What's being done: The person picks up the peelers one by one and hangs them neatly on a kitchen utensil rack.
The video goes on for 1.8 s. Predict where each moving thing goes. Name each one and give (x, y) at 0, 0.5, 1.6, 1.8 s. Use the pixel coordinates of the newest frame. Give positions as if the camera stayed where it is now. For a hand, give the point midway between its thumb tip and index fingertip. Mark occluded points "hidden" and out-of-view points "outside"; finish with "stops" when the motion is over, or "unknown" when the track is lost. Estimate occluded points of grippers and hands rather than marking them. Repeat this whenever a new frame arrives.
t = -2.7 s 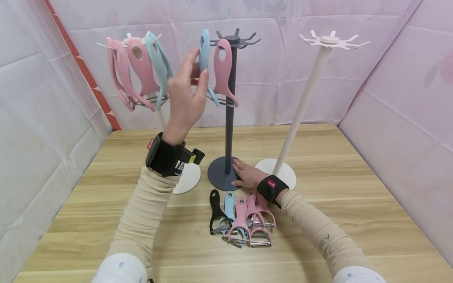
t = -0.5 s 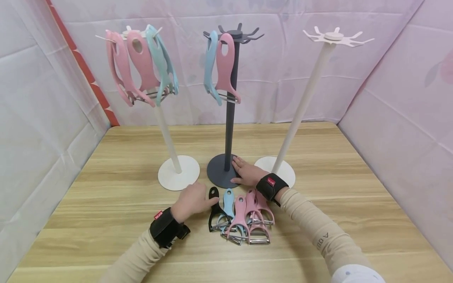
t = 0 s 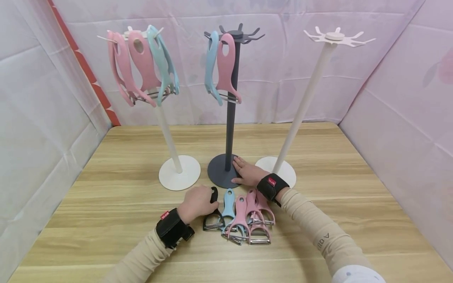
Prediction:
black peeler: (214, 208) (210, 209) (205, 165) (201, 151)
left hand: (219, 206) (215, 210) (213, 166) (210, 153)

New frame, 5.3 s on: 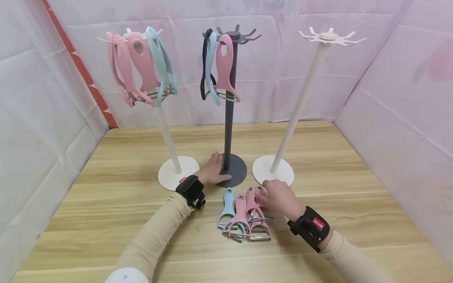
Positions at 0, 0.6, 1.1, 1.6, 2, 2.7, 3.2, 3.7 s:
pink peeler: (261, 203) (260, 203) (259, 203) (262, 199) (264, 186) (259, 157) (252, 119) (248, 70)
right hand: (268, 195) (265, 201) (266, 202) (268, 200) (271, 189) (267, 155) (260, 117) (257, 67)

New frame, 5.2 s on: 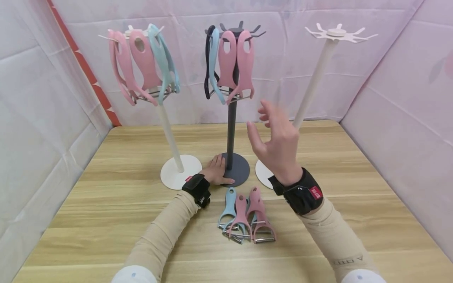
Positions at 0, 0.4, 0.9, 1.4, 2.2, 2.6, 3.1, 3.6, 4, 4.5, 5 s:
pink peeler: (254, 204) (254, 204) (254, 204) (253, 205) (254, 204) (252, 204) (252, 202) (261, 179) (270, 146) (274, 95) (267, 65)
right hand: (263, 111) (259, 149) (260, 202) (263, 212) (269, 213) (270, 211) (268, 212) (278, 188) (287, 156) (286, 111) (279, 82)

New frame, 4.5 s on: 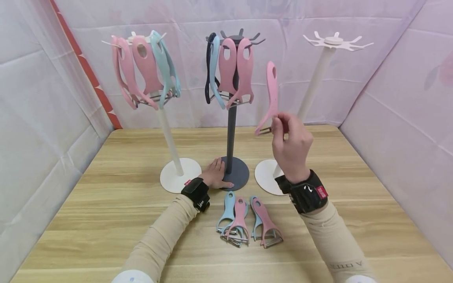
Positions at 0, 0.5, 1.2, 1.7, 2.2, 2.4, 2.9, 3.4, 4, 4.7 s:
pink peeler: (273, 101) (266, 71) (257, 72) stops
light blue peeler: (229, 212) (229, 212) (229, 212) (229, 212) (229, 212) (229, 212) (229, 212) (229, 213) (231, 213) (247, 172)
right hand: (284, 115) (277, 87) (271, 90) (276, 110) (283, 138) (285, 148) (292, 170) (291, 180) unknown

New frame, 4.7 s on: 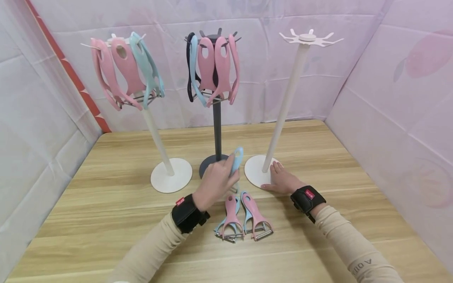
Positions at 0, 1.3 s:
light blue peeler: (234, 168) (273, 62)
left hand: (243, 163) (282, 53)

